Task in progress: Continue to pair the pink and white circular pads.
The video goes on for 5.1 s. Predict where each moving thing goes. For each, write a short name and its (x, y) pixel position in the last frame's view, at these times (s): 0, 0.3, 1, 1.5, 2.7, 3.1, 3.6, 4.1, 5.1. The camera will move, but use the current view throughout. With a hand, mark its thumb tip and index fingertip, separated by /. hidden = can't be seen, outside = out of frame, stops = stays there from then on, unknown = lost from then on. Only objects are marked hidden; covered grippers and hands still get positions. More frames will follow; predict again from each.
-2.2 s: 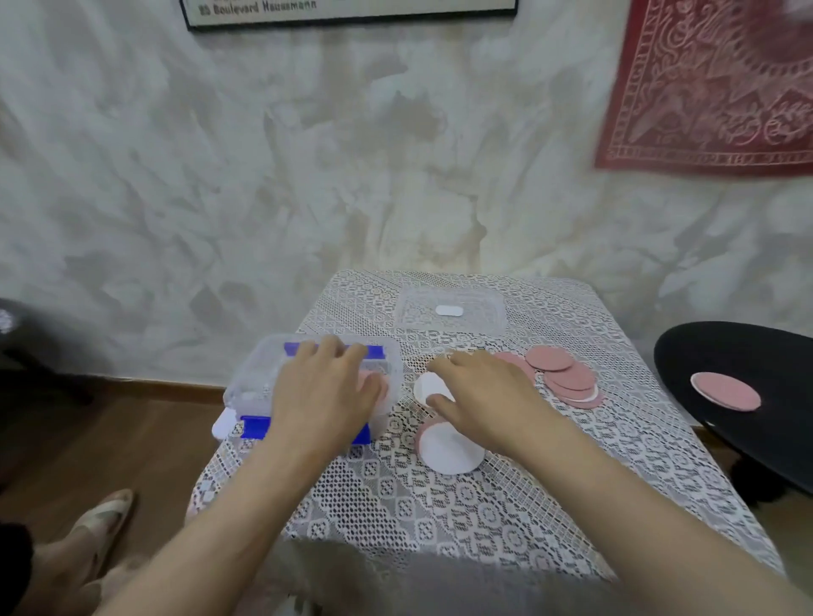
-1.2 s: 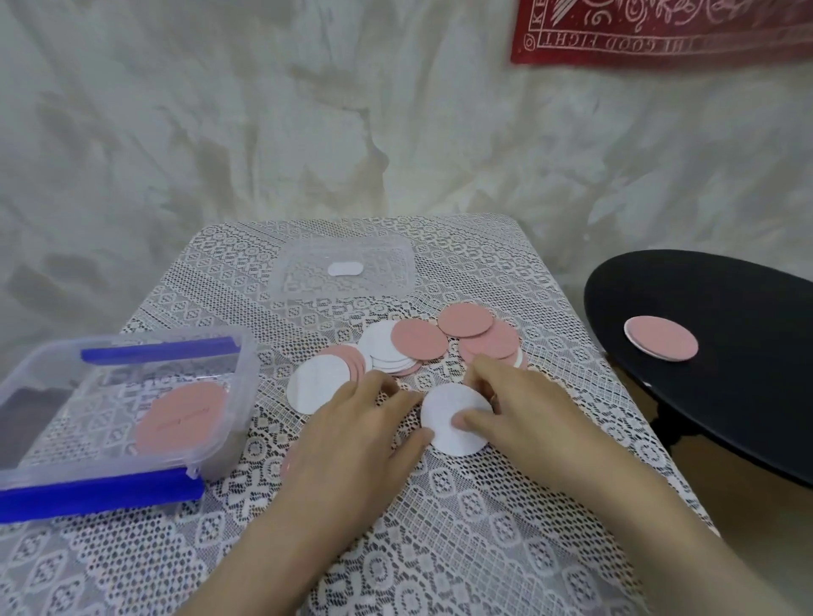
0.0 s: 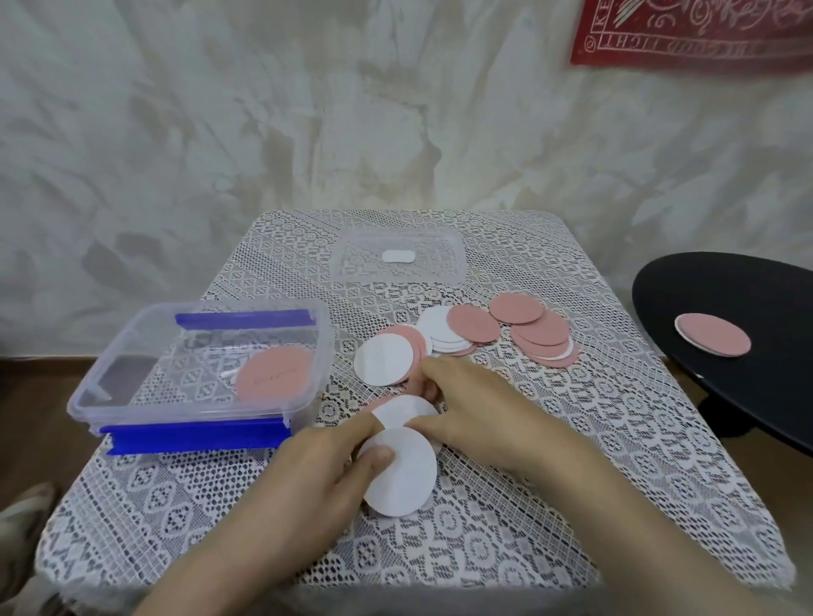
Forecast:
white round pad: (406, 414) (455, 397) (420, 438) (371, 458) (424, 428) (430, 417) hidden hidden hidden
white round pad: hidden (407, 404) (406, 412) (405, 418) (480, 402) (503, 372) (442, 429) (428, 438) (373, 438)
left hand: (397, 447)/(414, 452) (398, 431)/(392, 455) (372, 422)/(393, 441) (361, 440)/(384, 429) (412, 409)/(429, 395) (419, 400)/(434, 386) (442, 427)/(447, 392) (427, 431)/(433, 418) (375, 430)/(378, 427)
right hand: (406, 425)/(411, 401) (453, 386)/(462, 382) (438, 412)/(423, 422) (406, 417)/(404, 391) (477, 397)/(492, 378) (508, 362)/(509, 376) (452, 432)/(450, 419) (447, 432)/(455, 444) (409, 421)/(398, 415)

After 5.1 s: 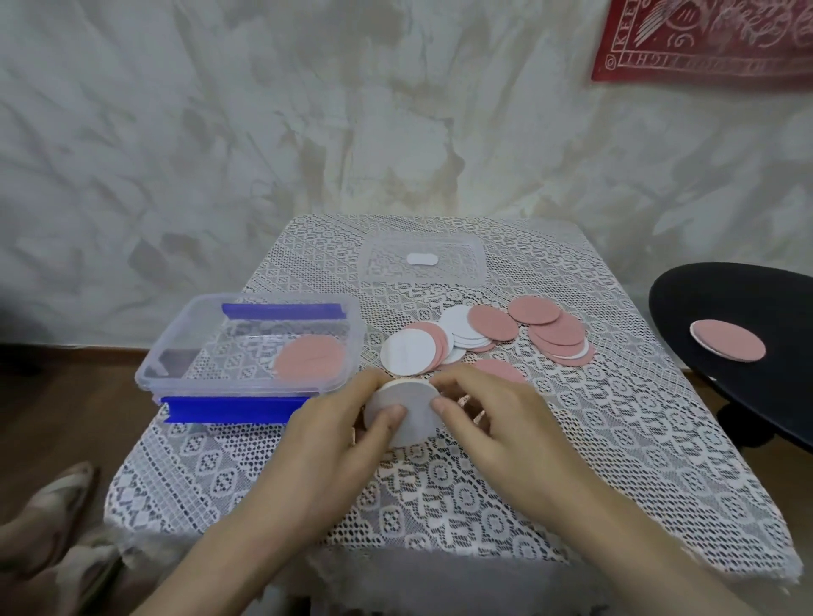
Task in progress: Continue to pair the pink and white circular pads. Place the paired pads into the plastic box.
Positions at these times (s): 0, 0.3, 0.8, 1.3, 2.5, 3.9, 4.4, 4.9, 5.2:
white round pad: (404, 411) (331, 397) (227, 346) (235, 354) (229, 352) (236, 353) stops
pink round pad: (499, 373) (499, 373) (499, 373) (499, 373) (499, 373) (500, 378) (461, 404) (426, 403) (422, 400)
white round pad: (408, 352) (408, 352) (408, 352) (408, 352) (408, 352) (424, 349) (433, 353) (427, 356) (453, 352)
left hand: (404, 407)/(407, 405) (325, 394)/(331, 381) (156, 349)/(160, 341) (180, 353)/(160, 309) (171, 329)/(166, 310) (473, 382)/(464, 357) (456, 386)/(449, 395) (419, 386)/(417, 393) (414, 382)/(410, 398)
right hand: (435, 402)/(424, 396) (358, 392)/(346, 373) (250, 331)/(237, 323) (245, 333)/(245, 327) (221, 364)/(245, 331) (495, 382)/(515, 361) (464, 387)/(474, 396) (427, 358)/(439, 324) (465, 348)/(460, 326)

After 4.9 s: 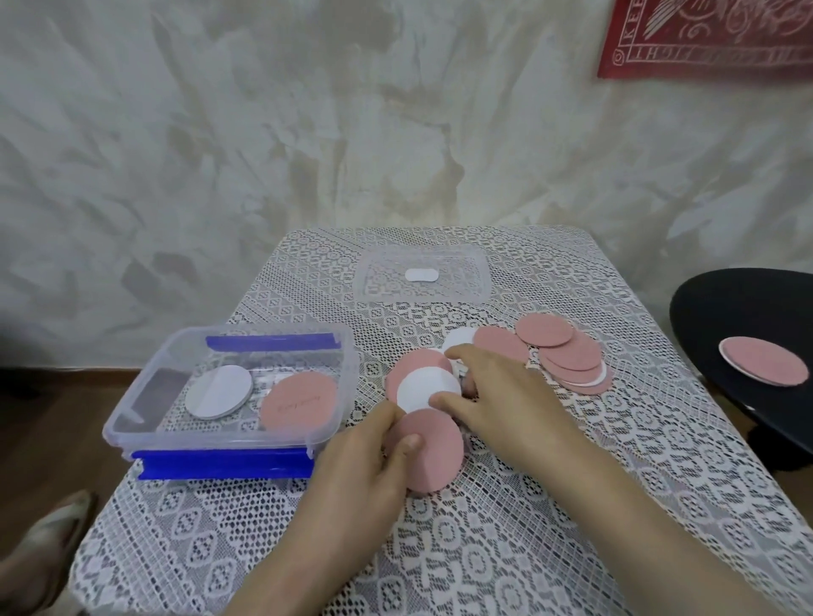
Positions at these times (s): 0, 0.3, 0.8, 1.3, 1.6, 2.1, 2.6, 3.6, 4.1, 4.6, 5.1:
white round pad: (427, 391) (456, 385) (473, 433) (435, 445) (425, 449) (420, 450) (421, 450) hidden hidden hidden hidden
pink round pad: (414, 367) (414, 367) (414, 367) (414, 367) (414, 367) (416, 381) (464, 367) (452, 474) (447, 474) (344, 442) (216, 383)
left hand: (418, 429)/(416, 438) (412, 426)/(408, 444) (415, 423)/(445, 430) (421, 435)/(440, 421) (410, 438)/(433, 422) (406, 440)/(428, 425) (407, 440)/(427, 427) (445, 466)/(451, 434) (434, 476)/(442, 473) (348, 440)/(350, 422) (162, 397)/(172, 365)
right hand: (427, 393)/(439, 353) (468, 379)/(463, 353) (490, 406)/(488, 411) (450, 416)/(447, 408) (442, 381)/(442, 388) (416, 396)/(436, 358) (474, 373)/(498, 390) (475, 463)/(472, 464) (470, 473)/(462, 477) (380, 435)/(370, 434) (253, 368)/(245, 363)

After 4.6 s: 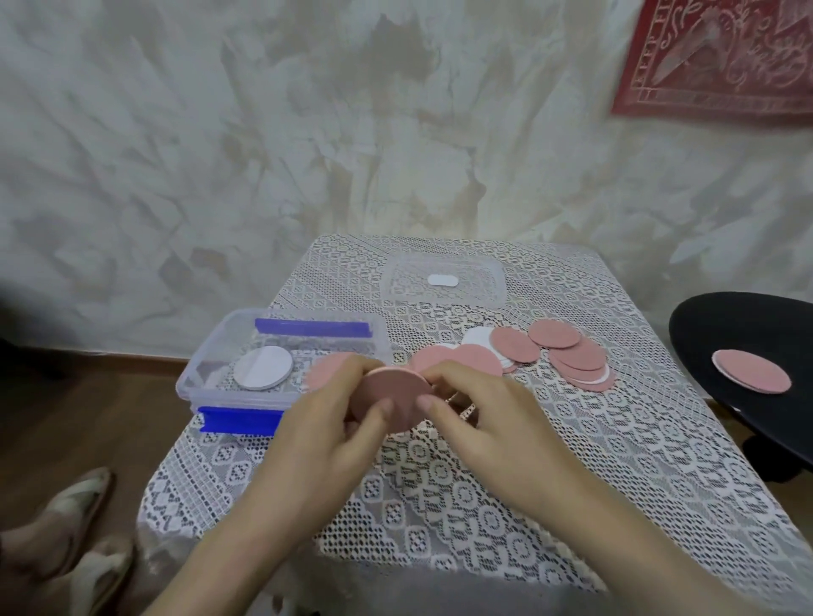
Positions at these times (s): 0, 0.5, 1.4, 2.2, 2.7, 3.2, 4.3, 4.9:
pink round pad: (391, 399) (281, 349) (251, 366) (255, 364) (270, 363) stops
pink round pad: (475, 359) (475, 359) (475, 359) (475, 359) (475, 359) (475, 359) (506, 398) (482, 425)
left hand: (392, 400)/(395, 384) (233, 358)/(241, 334) (206, 358)/(203, 325) (212, 365)/(208, 330) (261, 333)/(251, 311) (463, 342)/(453, 322) (523, 418)/(505, 354) (473, 405)/(465, 420)
right hand: (419, 398)/(410, 398) (310, 340)/(302, 336) (248, 378)/(272, 359) (258, 370)/(278, 353) (303, 330)/(327, 319) (494, 344)/(504, 333) (508, 380)/(525, 386) (507, 382)/(508, 400)

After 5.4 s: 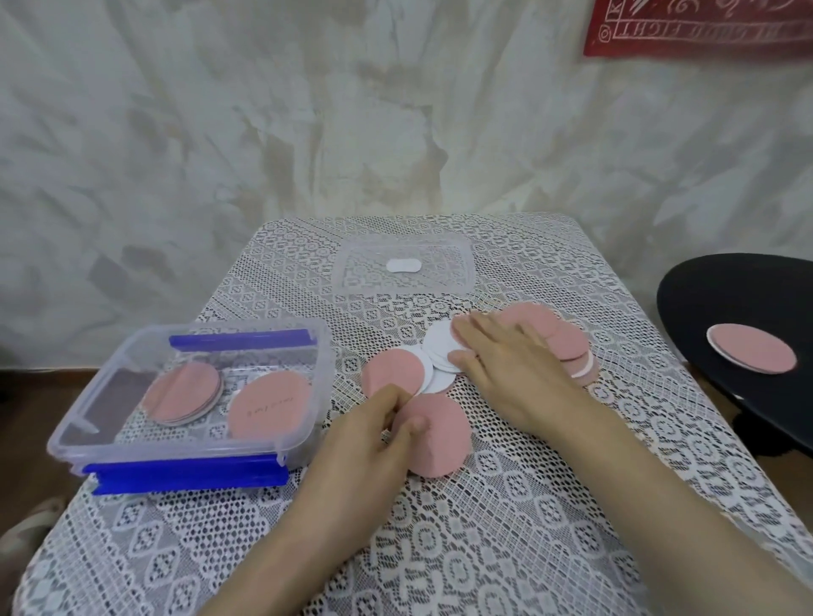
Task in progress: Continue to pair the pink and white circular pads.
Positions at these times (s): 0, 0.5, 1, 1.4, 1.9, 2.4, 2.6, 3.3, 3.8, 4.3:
pink round pad: (432, 434) (426, 429) (430, 416) (423, 423) (434, 426) (430, 473) (415, 482) (407, 496) hidden hidden
pink round pad: (473, 330) (478, 401) (494, 411) (496, 452) (504, 403) (434, 425) (414, 433) (405, 447) (408, 478) hidden
white round pad: (441, 342) (477, 454) (506, 468) (506, 468) (506, 468) (506, 468) (479, 436) (479, 438) (480, 501) (429, 606)
pile of mostly pink pads: (554, 337) (554, 337) (532, 344) (521, 387) stops
left hand: (423, 408)/(419, 426) (413, 406)/(414, 419) (417, 396)/(421, 412) (413, 402)/(419, 413) (412, 404)/(432, 405) (415, 422)/(431, 402) (397, 427)/(415, 396) (389, 445)/(410, 405) (390, 462)/(428, 433) (413, 501)/(435, 469)
right hand: (455, 346)/(454, 314) (465, 450)/(453, 388) (501, 367)/(497, 360) (478, 444)/(473, 398) (500, 380)/(494, 390) (468, 383)/(452, 392) (449, 441)/(451, 385) (461, 422)/(474, 377) (473, 448)/(467, 440) (445, 494)/(439, 485)

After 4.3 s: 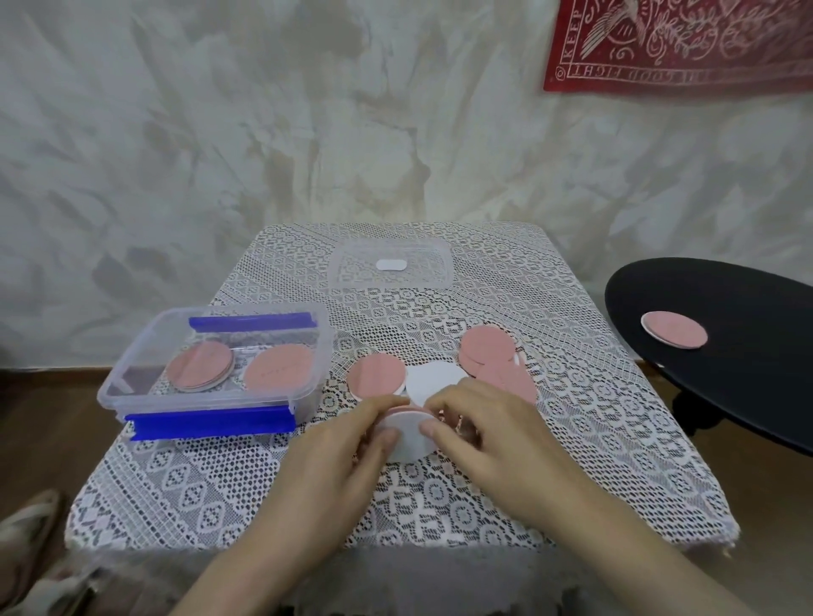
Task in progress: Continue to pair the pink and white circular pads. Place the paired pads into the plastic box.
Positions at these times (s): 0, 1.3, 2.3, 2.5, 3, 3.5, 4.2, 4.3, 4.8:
white round pad: (408, 434) (122, 345) (167, 353) (171, 354) (218, 346) stops
white round pad: (436, 380) (436, 380) (436, 380) (436, 380) (436, 380) (436, 380) (435, 387) (435, 388) (471, 355)
left hand: (398, 431)/(415, 407) (126, 362)/(126, 337) (134, 362)/(133, 325) (139, 360)/(133, 327) (257, 330)/(250, 306) (435, 361)/(422, 341) (433, 380)/(431, 350) (431, 384)/(433, 350) (422, 390)/(419, 336)
right hand: (423, 424)/(419, 422) (206, 326)/(204, 328) (206, 377)/(210, 342) (205, 374)/(213, 344) (277, 323)/(296, 314) (468, 343)/(475, 331) (438, 392)/(437, 355) (440, 393)/(445, 367) (488, 354)/(476, 347)

